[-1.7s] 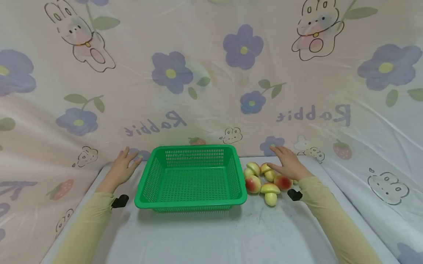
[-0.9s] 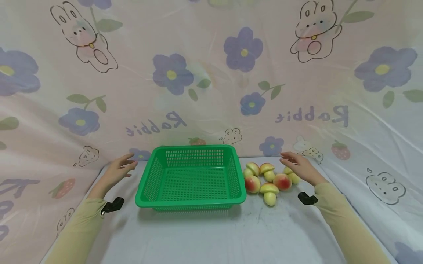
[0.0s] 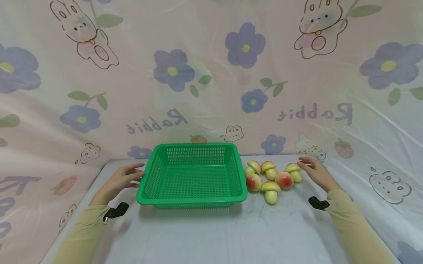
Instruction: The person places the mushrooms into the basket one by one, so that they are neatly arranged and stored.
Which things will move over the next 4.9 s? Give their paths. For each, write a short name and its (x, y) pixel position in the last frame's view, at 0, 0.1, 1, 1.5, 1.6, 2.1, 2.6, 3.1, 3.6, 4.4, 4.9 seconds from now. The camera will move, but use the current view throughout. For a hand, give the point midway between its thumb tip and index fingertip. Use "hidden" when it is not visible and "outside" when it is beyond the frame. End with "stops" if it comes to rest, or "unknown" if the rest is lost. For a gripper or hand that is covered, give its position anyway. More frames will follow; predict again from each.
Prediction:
yellow toy mushroom: (295, 172) (295, 172) (295, 172) (293, 171) (293, 171) (295, 173) (299, 169) (284, 157) (254, 151) (216, 158) (200, 162)
right hand: (302, 161) (302, 161) (298, 164) (295, 166) (295, 166) (297, 167) (302, 162) (288, 150) (257, 144) (217, 152) (200, 158)

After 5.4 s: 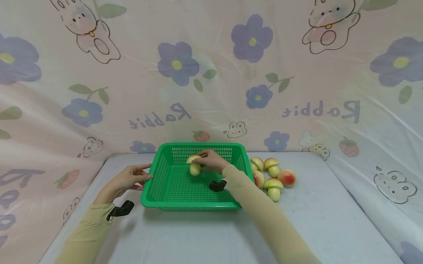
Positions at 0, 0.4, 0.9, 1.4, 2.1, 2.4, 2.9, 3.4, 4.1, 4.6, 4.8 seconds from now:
yellow toy mushroom: (195, 164) (185, 172) (182, 175) (180, 172) stops
right hand: (195, 159) (186, 166) (183, 170) (182, 167) (183, 164) (185, 163) (187, 161) (196, 150) (215, 139) (241, 136) (254, 137)

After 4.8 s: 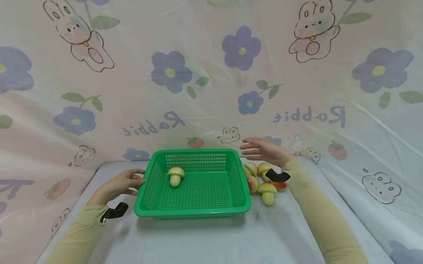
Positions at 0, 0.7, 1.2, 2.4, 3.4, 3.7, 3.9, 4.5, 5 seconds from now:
right hand: (247, 141) (276, 149) (285, 159) (283, 176) (286, 180) stops

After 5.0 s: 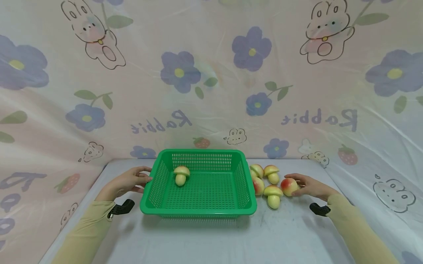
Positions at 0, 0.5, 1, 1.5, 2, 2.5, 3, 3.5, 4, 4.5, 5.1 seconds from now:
red-capped toy mushroom: (290, 187) (292, 186) (292, 178) (277, 170) (259, 165) (238, 166) (227, 165) (219, 165) (211, 167) (205, 169) (201, 174)
right hand: (292, 187) (293, 184) (293, 176) (278, 167) (260, 161) (238, 162) (227, 160) (219, 160) (211, 161) (204, 164) (201, 168)

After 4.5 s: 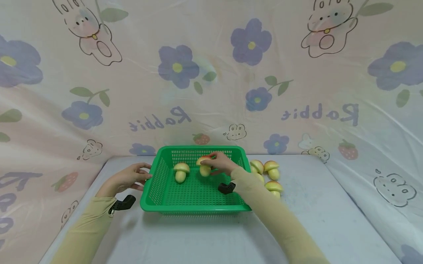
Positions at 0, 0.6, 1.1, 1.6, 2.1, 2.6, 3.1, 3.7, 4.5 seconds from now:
red-capped toy mushroom: (205, 166) (201, 170) stops
right hand: (204, 161) (201, 165) (202, 164) (201, 165) (200, 166) (201, 166) (202, 164) (204, 164) (216, 150)

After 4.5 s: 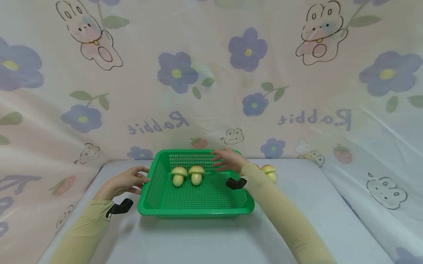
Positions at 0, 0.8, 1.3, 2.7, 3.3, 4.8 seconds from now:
right hand: (214, 153) (249, 145) (268, 150) (284, 180) (280, 185) (273, 189)

